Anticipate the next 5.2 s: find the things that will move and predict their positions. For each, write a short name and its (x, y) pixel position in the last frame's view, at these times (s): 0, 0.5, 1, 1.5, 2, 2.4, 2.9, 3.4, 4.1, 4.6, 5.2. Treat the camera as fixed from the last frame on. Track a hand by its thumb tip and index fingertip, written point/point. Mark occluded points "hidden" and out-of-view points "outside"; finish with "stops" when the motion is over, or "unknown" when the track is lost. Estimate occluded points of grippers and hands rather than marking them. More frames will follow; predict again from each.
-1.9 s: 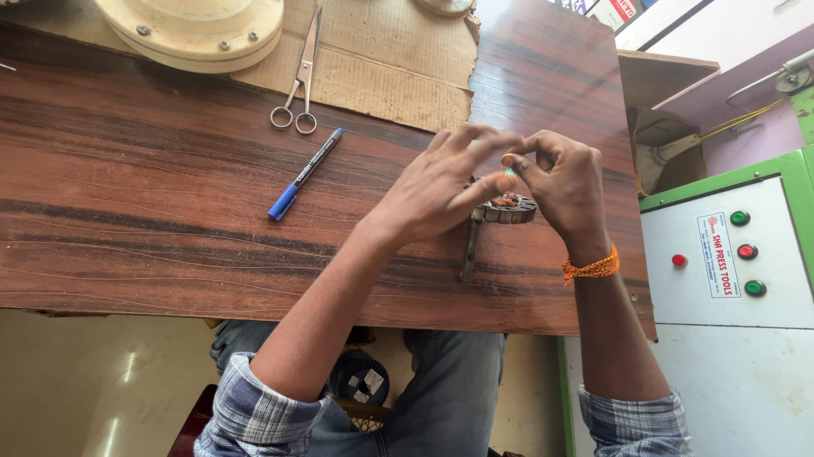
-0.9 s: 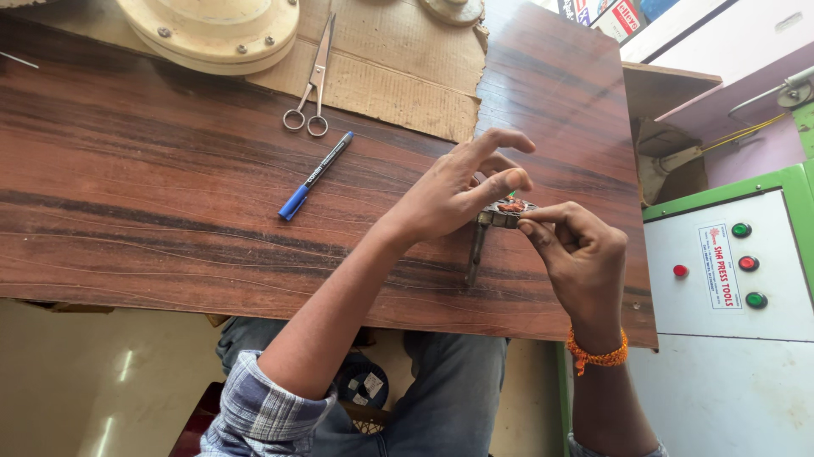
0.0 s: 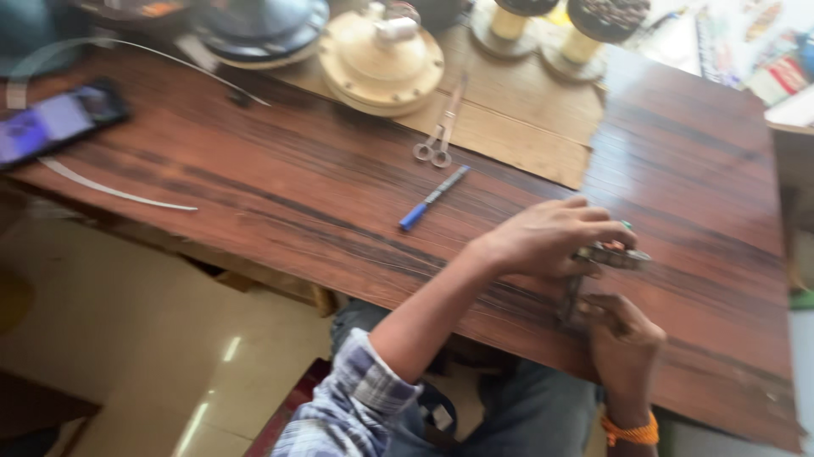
metal fan stator with copper windings and shaft: (600, 256) (618, 272) (636, 274) (664, 281) (648, 285) (627, 264) (616, 274) (611, 268) (606, 261) stops
left hand: (595, 278)/(636, 244) (607, 284)/(644, 268) (620, 289)/(650, 261) (644, 296)/(677, 270) (637, 300)/(665, 272) (615, 274)/(645, 249) (606, 287)/(627, 256) (607, 279)/(628, 250) (601, 275)/(623, 247) (598, 275)/(621, 249) (590, 276)/(609, 244)
right hand: (590, 305)/(589, 298) (609, 316)/(610, 312) (632, 326)/(630, 320) (671, 329)/(659, 326) (648, 326)/(638, 324) (622, 302)/(614, 295) (640, 337)/(623, 333) (698, 289)/(667, 272) (700, 318)/(678, 311) (735, 290)/(687, 294) (674, 198)/(647, 215)

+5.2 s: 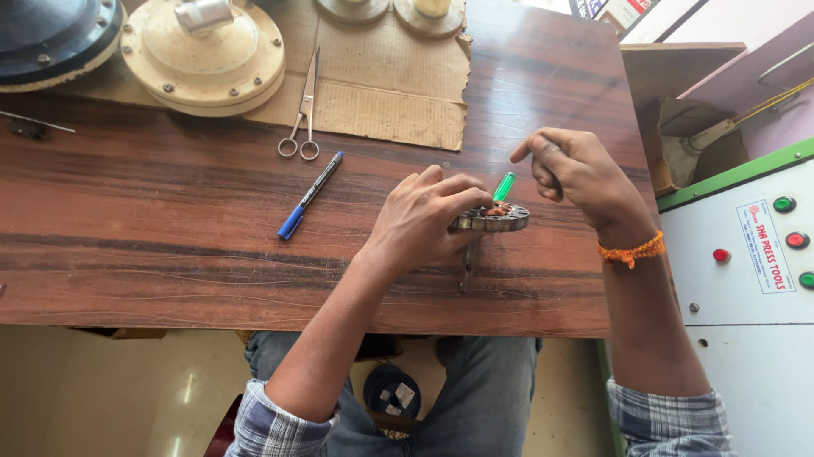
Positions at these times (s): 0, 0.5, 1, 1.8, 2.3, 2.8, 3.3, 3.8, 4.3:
metal fan stator with copper windings and shaft: (486, 218) (478, 216) (490, 221) (496, 219) (506, 225) stops
left hand: (479, 235)/(487, 200) (482, 254)/(494, 156) (492, 225)/(499, 150) (487, 197)/(500, 189) (501, 218)/(510, 214) (497, 258)/(513, 218) (495, 264)/(524, 211) (499, 235)/(504, 188) (499, 244)/(494, 215)
right hand: (534, 140)/(516, 162) (536, 221)/(527, 223) (506, 247)/(503, 242) (493, 267)/(489, 265) (497, 285)/(494, 280) (505, 291)/(500, 286) (496, 295)/(495, 291) (492, 291)/(492, 288) (500, 291)/(499, 288)

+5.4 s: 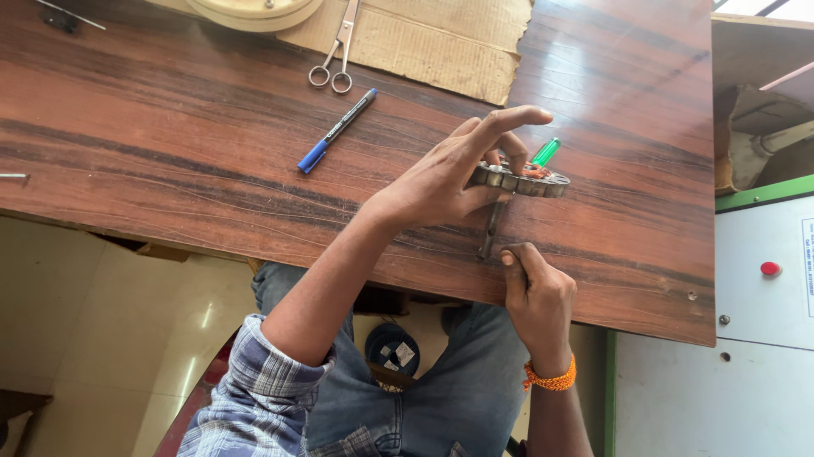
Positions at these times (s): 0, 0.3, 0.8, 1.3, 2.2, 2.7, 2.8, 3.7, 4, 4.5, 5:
metal fan stator with copper windings and shaft: (518, 178) (514, 180) (509, 185) (502, 188) (496, 189) (491, 188) (491, 189) (500, 198) (501, 198) (498, 196) (495, 188)
green-handled screwdriver: (538, 163) (538, 163) (538, 163) (533, 175) (487, 269) (480, 262) (481, 259) (478, 268) (478, 264) (475, 250) (472, 248)
left hand: (503, 200)/(543, 112) (498, 198)/(538, 107) (490, 200)/(530, 119) (493, 203)/(503, 103) (476, 204)/(502, 170) (475, 204)/(497, 168) (474, 203)/(497, 170) (485, 216)/(510, 163) (485, 216)/(506, 155) (482, 213)/(499, 117) (476, 209)/(504, 119)
right hand: (506, 249)/(505, 253) (500, 250)/(503, 255) (510, 253)/(512, 250) (553, 196)/(538, 168) (490, 296)/(491, 277) (476, 287)/(488, 271) (475, 285)/(489, 269) (486, 297)/(503, 279) (485, 294)/(507, 275) (477, 280)/(494, 262) (500, 277)/(459, 268)

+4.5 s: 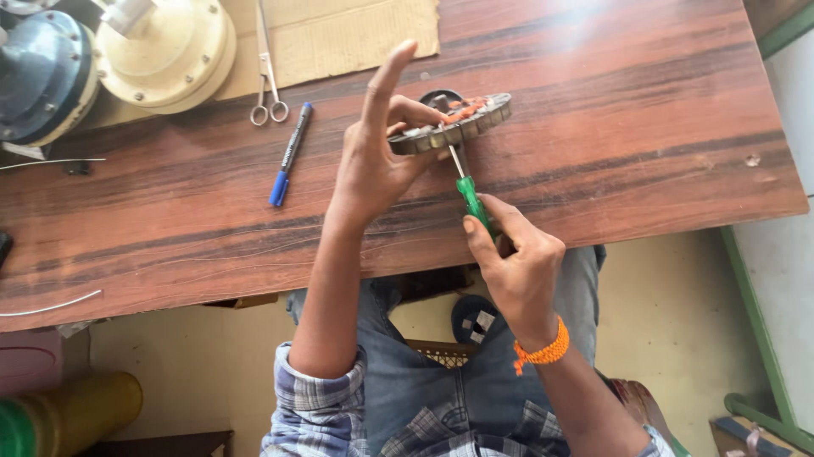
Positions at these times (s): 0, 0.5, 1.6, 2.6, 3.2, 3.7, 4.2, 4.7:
metal fan stator with copper windings and shaft: (452, 124) (441, 118) (416, 77) (401, 3) (414, 11) (418, 18) (425, 27) (421, 20)
green-handled screwdriver: (467, 188) (457, 185) (760, 11) outside outside outside outside outside
left hand: (451, 148)/(403, 45) (441, 147)/(407, 45) (407, 116)/outside (402, 68)/outside (407, 74)/outside (409, 76)/outside (406, 82)/(415, 32) (411, 72)/outside
right hand: (470, 218)/(482, 193) (499, 205)/(457, 212) (780, 58)/(778, 40) outside outside/(483, 8) outside outside outside

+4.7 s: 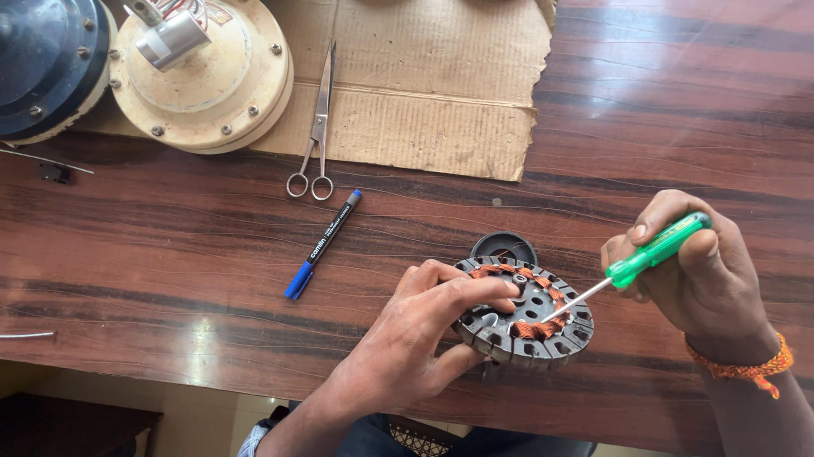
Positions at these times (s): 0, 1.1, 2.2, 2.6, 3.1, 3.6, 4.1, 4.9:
metal fan stator with copper windings and shaft: (521, 310) (518, 314) (492, 397) (496, 395) (504, 394) (532, 381) (541, 384) (513, 380)
green-handled screwdriver: (623, 273) (649, 250) (616, 277) stops
blue and black marker pen: (323, 244) (323, 244) (323, 244) (323, 244) (323, 244) (323, 244) (323, 244) outside
blue marker cap: (299, 282) (299, 282) (299, 282) (299, 282) (299, 282) (299, 282) (299, 282) (451, 446)
left hand: (487, 356)/(514, 289) (482, 370)/(520, 295) (453, 399)/(482, 375) (457, 409)/(499, 416) (469, 406)/(507, 410) (490, 389)/(522, 385) (498, 381)/(534, 378) outside
right hand: (712, 237)/(641, 243) (732, 225)/(677, 230) (484, 441)/(488, 417) (463, 426)/(482, 407) (499, 440)/(484, 410) (524, 452)/(502, 409) (534, 413)/(536, 389) outside

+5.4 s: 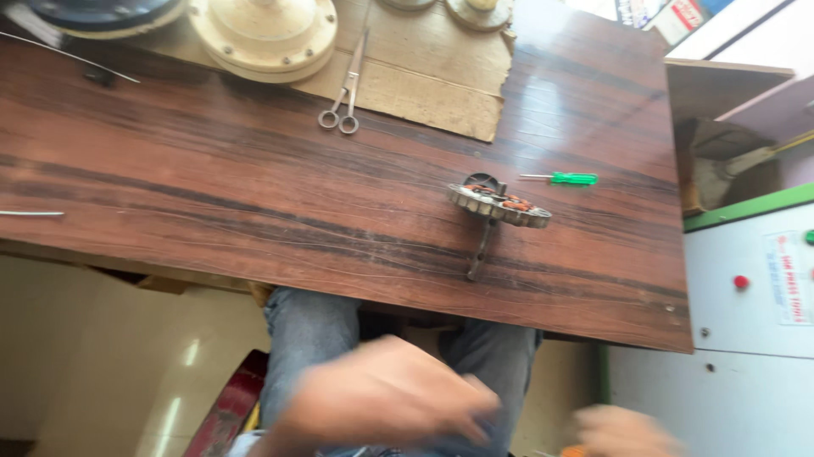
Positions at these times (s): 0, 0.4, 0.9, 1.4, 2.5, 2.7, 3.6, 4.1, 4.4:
metal fan stator with copper windings and shaft: (499, 206) (499, 206) (503, 194) (501, 196) (483, 192) stops
blue and black marker pen: (528, 323) (589, 289) (525, 191) (521, 197) (505, 219) (503, 246) (496, 262) (445, 282) (514, 279)
blue marker cap: (448, 269) (442, 215) (433, 143) (429, 147) (417, 192) (421, 217) (475, 261) (420, 279) hidden
left hand: (447, 408)/(448, 396) (450, 217)/(455, 189) (498, 217)/(511, 183) (502, 215)/(510, 185) (468, 252)/(494, 162) (485, 271)/(512, 183) (501, 231)/(513, 190) (429, 218)/(479, 218) (469, 246)/(480, 243)
right hand: outside/(590, 445) (597, 312)/(621, 282) (522, 220)/(536, 208) (523, 223)/(533, 208) (537, 266)/(540, 246) (514, 274)/(522, 258) (506, 254)/(512, 244) unknown

